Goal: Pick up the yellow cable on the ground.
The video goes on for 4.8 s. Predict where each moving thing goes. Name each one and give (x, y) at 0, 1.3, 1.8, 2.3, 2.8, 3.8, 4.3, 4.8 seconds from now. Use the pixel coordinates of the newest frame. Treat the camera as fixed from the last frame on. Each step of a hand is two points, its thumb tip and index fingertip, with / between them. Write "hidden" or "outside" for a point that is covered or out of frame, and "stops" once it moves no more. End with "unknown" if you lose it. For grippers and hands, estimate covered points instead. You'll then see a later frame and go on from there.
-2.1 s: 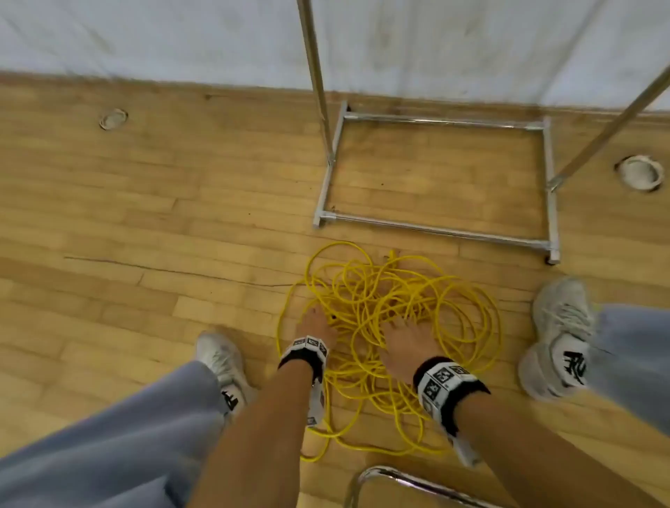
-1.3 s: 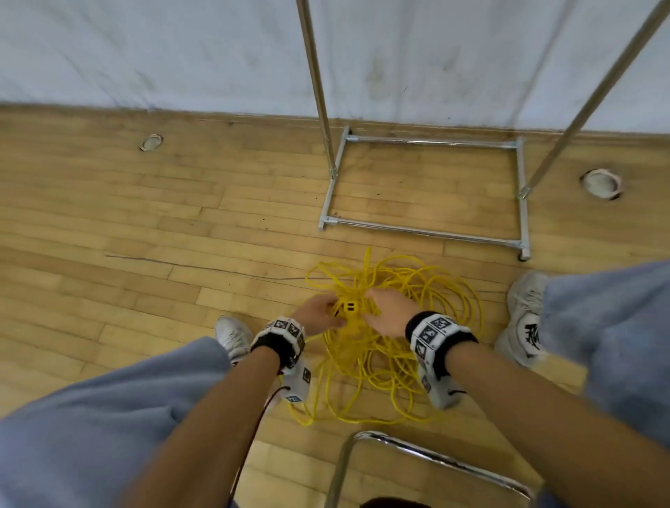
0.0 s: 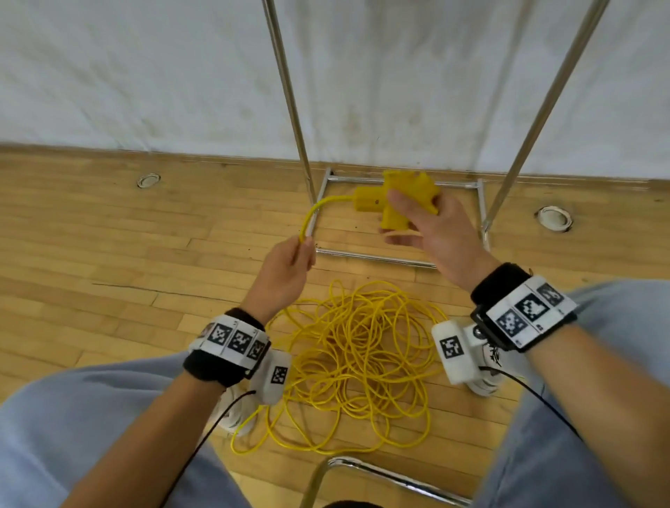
yellow extension cable: (354, 351) (332, 358) (346, 369) (345, 368) (342, 358) (342, 365) (349, 367) (341, 365)
left hand: (307, 236)/(309, 263) (283, 247)/(297, 249) (368, 343)/(372, 347) (312, 276)/(325, 285) (342, 268)/(356, 262) (323, 246)/(335, 234) (363, 337)/(373, 327) (298, 244)/(324, 259)
right hand: (390, 199)/(388, 195) (334, 322)/(339, 313) (347, 259)/(337, 270) (338, 322)/(328, 319) (335, 256)/(326, 277) (337, 324)/(330, 319) (344, 242)/(329, 258) (317, 299)/(304, 303)

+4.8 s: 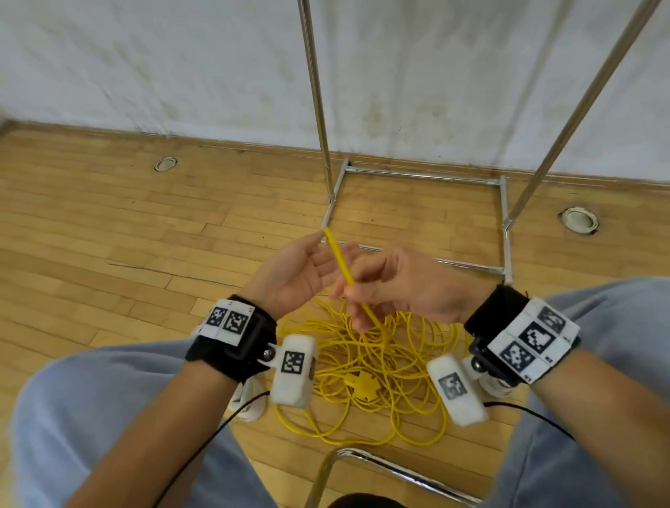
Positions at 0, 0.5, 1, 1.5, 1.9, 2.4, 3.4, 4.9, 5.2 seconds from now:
yellow extension cable: (368, 358) (371, 355) (375, 355) (373, 355) (366, 353) (366, 353) (364, 349) (358, 344) (354, 348)
left hand: (326, 232)/(353, 249) (359, 248)/(366, 235) (387, 308)/(395, 296) (377, 345)/(384, 340) (331, 253)/(347, 269) (339, 231)/(352, 226) (350, 237)/(364, 261) (297, 225)/(305, 218) (254, 259)/(237, 232)
right hand: (350, 289)/(335, 292) (360, 305)/(349, 283) (385, 282)/(378, 278) (365, 259)/(360, 266) (350, 264)/(336, 264) (355, 255)/(340, 277) (352, 239)/(336, 238) (371, 276)/(367, 289) (385, 357)/(395, 358)

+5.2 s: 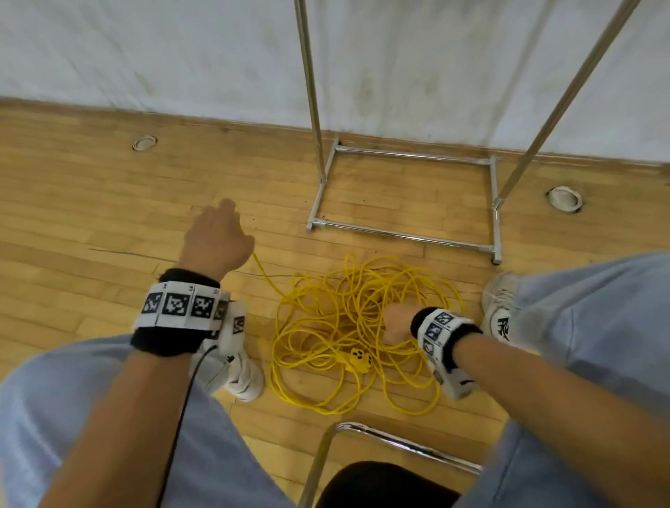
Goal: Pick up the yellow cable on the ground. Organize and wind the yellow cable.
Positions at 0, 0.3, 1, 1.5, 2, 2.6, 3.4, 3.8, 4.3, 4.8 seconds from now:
yellow extension cable: (356, 325) (351, 326) (345, 324) (384, 336) (387, 346) (394, 344) (403, 342) (393, 345) (386, 337) (405, 345)
left hand: (253, 237)/(233, 210) (279, 245)/(259, 213) (287, 272)/(271, 246) (346, 271)/(355, 274) (421, 324)/(404, 330) (401, 318)/(391, 315) (365, 280)/(368, 311) (347, 247)/(364, 244) (436, 365)/(450, 362) (399, 249)/(418, 258)
right hand: (383, 333)/(394, 334) (367, 363)/(362, 341) (335, 301)/(338, 286) (444, 246)/(435, 233) (399, 349)/(417, 370) (416, 342)/(434, 359) (421, 266)/(409, 291) (427, 363)/(419, 384) (430, 252)/(403, 264) (416, 255)/(403, 268)

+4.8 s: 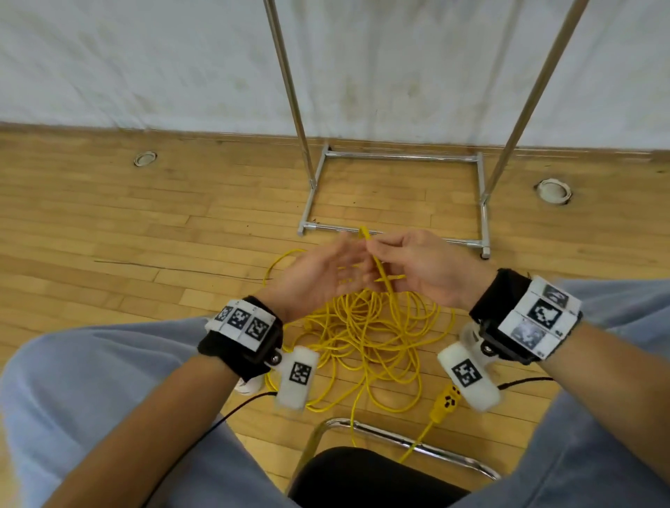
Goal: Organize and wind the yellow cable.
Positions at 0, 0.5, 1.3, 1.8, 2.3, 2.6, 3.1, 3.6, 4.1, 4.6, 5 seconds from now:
yellow extension cable: (361, 330) (349, 329) (347, 316) (338, 316) (348, 320) (347, 319) (338, 321) (351, 325) (342, 333) (341, 320) (353, 324)
left hand: (355, 241)/(377, 249) (327, 197)/(338, 180) (324, 233)/(350, 246) (307, 200)/(323, 198) (368, 288)/(378, 292) (365, 277)/(379, 278) (290, 205)/(302, 198) (359, 296)/(372, 302) (317, 277)/(328, 280) (292, 184)/(309, 180) (367, 300)/(383, 295)
right hand: (369, 245)/(358, 258) (349, 280)/(344, 275) (341, 227)/(341, 198) (336, 261)/(337, 253) (353, 223)/(339, 239) (359, 221)/(352, 227) (337, 279)/(334, 285) (352, 234)/(345, 241) (324, 284)/(316, 292) (332, 259)/(328, 270) (349, 227)/(339, 246)

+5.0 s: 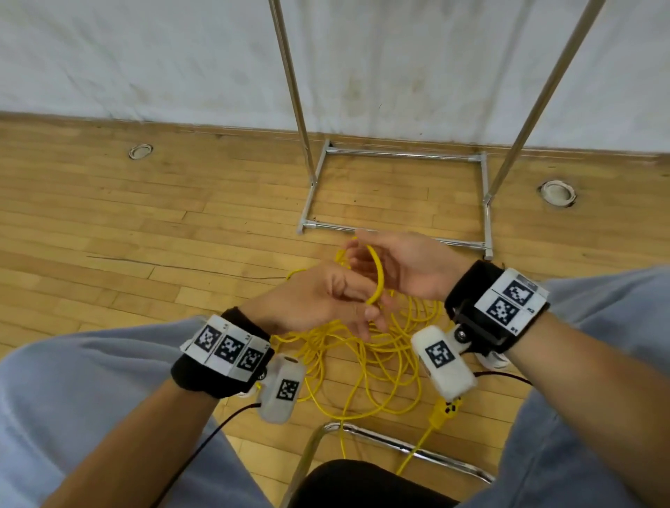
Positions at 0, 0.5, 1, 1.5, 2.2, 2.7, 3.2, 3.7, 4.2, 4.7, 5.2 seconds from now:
yellow extension cable: (358, 335) (358, 326) (357, 329) (367, 335) (343, 327) (352, 317) (354, 319) (344, 330) (350, 318) stops
left hand: (374, 311)/(390, 305) (329, 221)/(355, 234) (321, 218)/(336, 205) (375, 303)/(394, 301) (285, 198)/(297, 194) (336, 219)/(347, 213) (319, 225)/(346, 257) (296, 238)/(309, 232) (311, 199)/(325, 213) (344, 251)/(346, 270) (332, 252)/(331, 269)
right hand: (355, 233)/(345, 252) (347, 254)/(336, 257) (361, 308)/(337, 282) (365, 244)/(354, 251) (335, 272)/(326, 282) (346, 227)/(332, 251) (357, 199)/(347, 198) (321, 297)/(311, 304) (330, 246)/(317, 241) (355, 232)/(363, 256) (355, 250)/(359, 245)

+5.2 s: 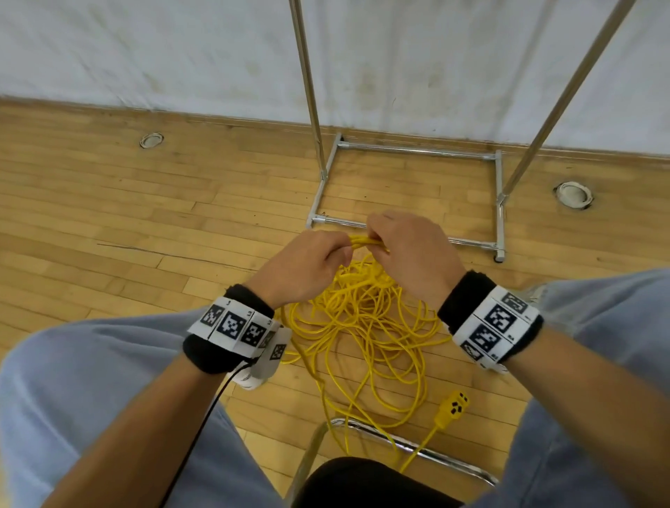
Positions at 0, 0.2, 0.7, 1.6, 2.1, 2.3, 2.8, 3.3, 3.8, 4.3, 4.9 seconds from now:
yellow extension cable: (361, 319) (363, 314) (358, 305) (357, 302) (348, 315) (359, 322) (357, 326) (360, 317) (359, 308) (362, 328) (360, 327)
left hand: (347, 248)/(345, 265) (337, 233)/(334, 251) (277, 193)/(286, 213) (243, 175)/(260, 188) (312, 192)/(323, 208) (358, 235)/(359, 252) (329, 225)/(344, 233) (316, 200)/(328, 211) (227, 192)/(238, 193) (337, 231)/(355, 236) (299, 217)/(300, 217)
right hand: (370, 246)/(374, 241) (393, 225)/(400, 226) (434, 200)/(433, 215) (418, 201)/(421, 235) (356, 232)/(349, 256) (376, 211)/(358, 231) (334, 264)/(329, 270) (357, 241)/(358, 262) (399, 191)/(383, 211) (344, 236)/(341, 246) (330, 288)/(326, 291)

